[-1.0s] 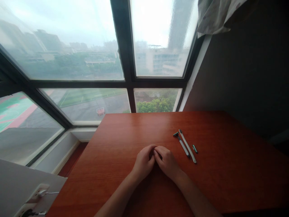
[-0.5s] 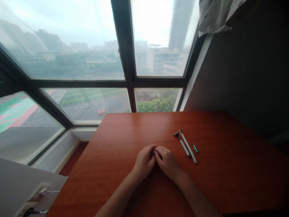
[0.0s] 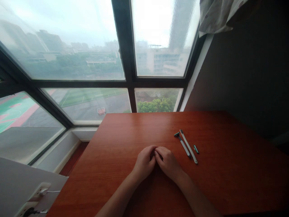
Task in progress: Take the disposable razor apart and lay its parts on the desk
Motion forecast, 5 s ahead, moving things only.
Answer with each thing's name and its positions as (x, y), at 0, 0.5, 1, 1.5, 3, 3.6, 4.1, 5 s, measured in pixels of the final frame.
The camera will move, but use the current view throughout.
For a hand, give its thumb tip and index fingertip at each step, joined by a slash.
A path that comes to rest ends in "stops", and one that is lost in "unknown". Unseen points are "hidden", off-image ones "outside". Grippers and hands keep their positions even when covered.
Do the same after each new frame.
black and grey disposable razor: (183, 145) (183, 145) (183, 145) (183, 145) (175, 144) (151, 145) (154, 146) (152, 150)
white toothbrush: (189, 146) (189, 146) (189, 146) (189, 146) (180, 145) (155, 147) (157, 151) (158, 152)
small green and black razor cartridge: (196, 149) (196, 149) (196, 149) (196, 149) hidden hidden hidden (163, 154)
left hand: (154, 156)/(159, 149) (154, 156)/(159, 150) (154, 156)/(159, 150) (154, 157)/(159, 150) (155, 155)/(160, 153) (149, 149)/(152, 146) (156, 152)/(158, 145) (156, 152)/(156, 147)
right hand: (156, 152)/(154, 156) (156, 152)/(153, 156) (156, 153)/(153, 156) (156, 152)/(153, 156) (178, 147)/(176, 144) (155, 151)/(152, 144) (161, 153)/(156, 147) (165, 151)/(159, 149)

